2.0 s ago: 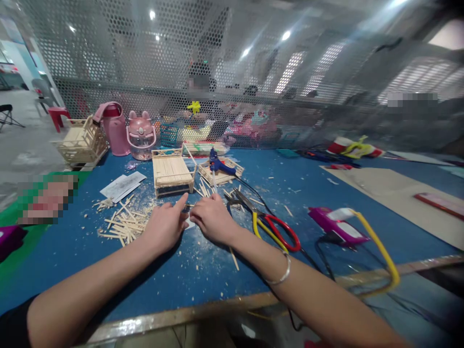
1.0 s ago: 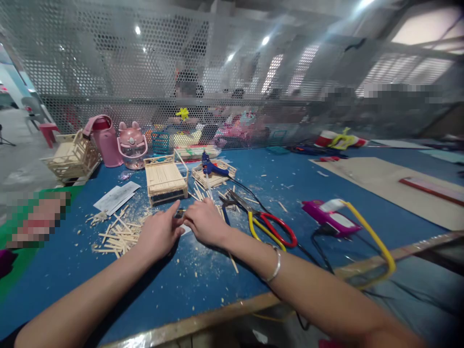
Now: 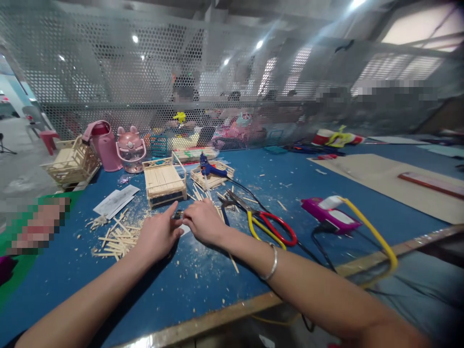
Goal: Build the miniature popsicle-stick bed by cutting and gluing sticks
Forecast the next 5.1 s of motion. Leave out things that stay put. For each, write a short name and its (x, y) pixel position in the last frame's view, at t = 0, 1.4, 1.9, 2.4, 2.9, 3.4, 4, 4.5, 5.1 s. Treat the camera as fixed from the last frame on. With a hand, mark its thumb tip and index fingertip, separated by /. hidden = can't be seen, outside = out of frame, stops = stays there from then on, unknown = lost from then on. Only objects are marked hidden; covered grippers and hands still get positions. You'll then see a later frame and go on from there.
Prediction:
scissors with red and yellow handles: (259, 217) (259, 217) (259, 217) (259, 217) (259, 217) (258, 218) (194, 205) (197, 209) (196, 212)
left hand: (179, 229)/(177, 202) (177, 219)/(181, 218) (175, 216)/(179, 217) (179, 219)/(183, 218) (183, 220)/(177, 222) (183, 220)/(183, 223) (180, 221)/(175, 206) (179, 226)/(177, 214) (183, 228)/(189, 227)
right hand: (185, 222)/(188, 225) (183, 216)/(182, 222) (180, 216)/(180, 223) (180, 217)/(183, 223) (229, 198)/(235, 205) (264, 224)/(260, 207) (180, 222)/(181, 199) (180, 218)/(185, 202) (178, 222)/(183, 206)

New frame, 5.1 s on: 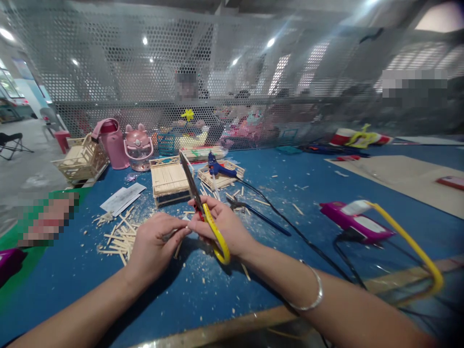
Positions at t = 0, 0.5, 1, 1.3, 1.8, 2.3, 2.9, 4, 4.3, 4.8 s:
scissors with red and yellow handles: (204, 212) (198, 223) (197, 227) (196, 228) (207, 221) (214, 213) (209, 217) (197, 227) (197, 228) (208, 217)
tiny wooden stick piece: (188, 226) (172, 213) (178, 216) (181, 219) (187, 223) (194, 220) (190, 228) hidden hidden (187, 224)
left hand: (189, 229)/(196, 228) (172, 211)/(177, 216) (175, 215)/(177, 223) (177, 216)/(177, 225) (190, 219)/(185, 246) (192, 235)/(188, 231) (191, 230)/(194, 230) (180, 217)/(178, 218) (183, 221)/(179, 225) (185, 225)/(189, 228)
right hand: (185, 222)/(189, 206) (180, 247)/(182, 214) (178, 252)/(183, 210) (178, 250)/(183, 211) (187, 226)/(187, 214) (197, 217)/(197, 205) (193, 223)/(192, 211) (179, 252)/(183, 209) (179, 253)/(184, 210) (187, 221)/(190, 211)

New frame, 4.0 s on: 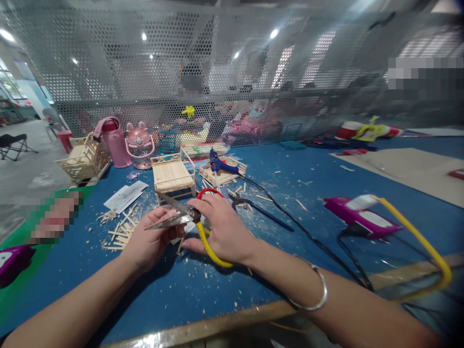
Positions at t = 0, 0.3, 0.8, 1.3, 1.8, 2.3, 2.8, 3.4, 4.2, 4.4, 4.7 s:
scissors with red and yellow handles: (199, 223) (199, 224) (209, 213) (210, 212) (210, 211) (209, 213) (197, 224) (199, 226) stops
left hand: (182, 214)/(180, 215) (185, 218)/(182, 222) (187, 222)/(192, 224) (191, 221)/(195, 227) (189, 222)/(192, 223) (193, 222)/(195, 231) (178, 211)/(181, 220) (181, 215)/(189, 222) (185, 217)/(187, 234) (183, 218)/(188, 231) (180, 219)/(189, 219)
right hand: (182, 248)/(185, 206) (182, 249)/(186, 207) (189, 217)/(192, 207) (190, 219)/(194, 205) (189, 219)/(194, 205) (191, 222)/(192, 204) (179, 252)/(181, 212) (179, 255)/(180, 216) (179, 258)/(180, 222) (182, 256)/(181, 222) (182, 251)/(182, 222)

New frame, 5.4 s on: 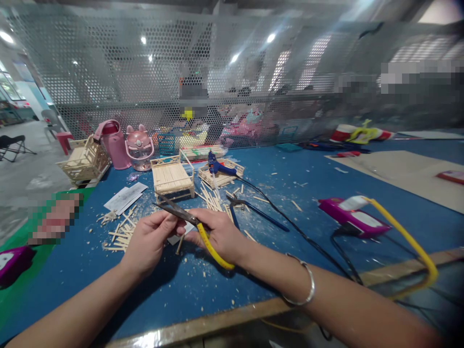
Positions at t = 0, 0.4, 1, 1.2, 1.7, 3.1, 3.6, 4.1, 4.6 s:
scissors with red and yellow handles: (199, 227) (196, 226) (196, 227) (196, 227) (196, 229) (202, 212) (198, 227) (196, 222) (197, 222)
tiny wooden stick piece: (178, 220) hidden hidden hidden hidden (172, 208) hidden hidden hidden
left hand: (179, 216)/(184, 218) (178, 212)/(179, 222) (179, 216)/(183, 229) (181, 217)/(183, 231) (179, 219)/(185, 227) (173, 208)/(176, 213) (174, 214)/(179, 220) (179, 216)/(184, 227) (181, 218)/(186, 230)
right hand: (183, 239)/(183, 224) (179, 257)/(179, 219) (177, 259)/(180, 218) (177, 263)/(180, 219) (179, 263)/(179, 224) (185, 228)/(189, 205) (181, 258)/(180, 216) (181, 263)/(180, 222) (181, 262)/(185, 228)

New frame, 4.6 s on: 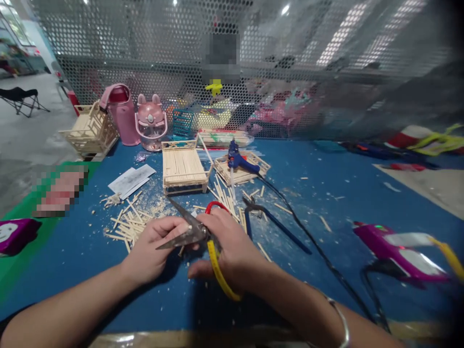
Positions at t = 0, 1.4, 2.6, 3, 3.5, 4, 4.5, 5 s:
scissors with red and yellow handles: (209, 240) (212, 251) (307, 271) (289, 232) (296, 239) stops
small white sandpaper piece: (184, 253) (184, 253) (184, 253) (184, 253) (190, 236) (194, 225) (198, 230) (195, 229)
left hand: (190, 229)/(194, 243) (191, 238)/(193, 247) (190, 231)/(192, 229) (190, 226)/(192, 232) (187, 227)/(192, 231) (198, 255)/(201, 254) (180, 235)/(186, 234) (170, 221)/(164, 225)
right hand: (183, 281)/(191, 233) (182, 282)/(191, 234) (297, 268)/(294, 253) (288, 233)/(285, 225) (193, 229)/(187, 226) (203, 233)/(203, 237) (212, 231)/(213, 236) (212, 231)/(214, 237)

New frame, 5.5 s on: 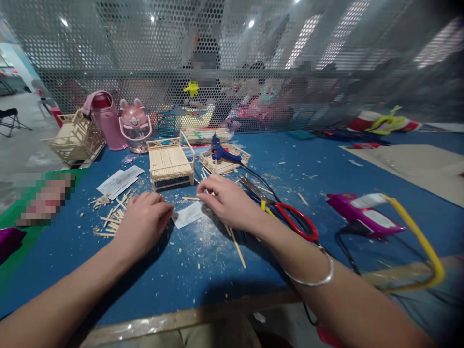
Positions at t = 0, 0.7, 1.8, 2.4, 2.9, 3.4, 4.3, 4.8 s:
left hand: (168, 210)/(170, 210) (164, 202)/(171, 197) (193, 216)/(193, 216) stops
right hand: (200, 195)/(200, 201) (203, 193)/(205, 196) (198, 205)/(200, 208) (200, 208)/(203, 212) stops

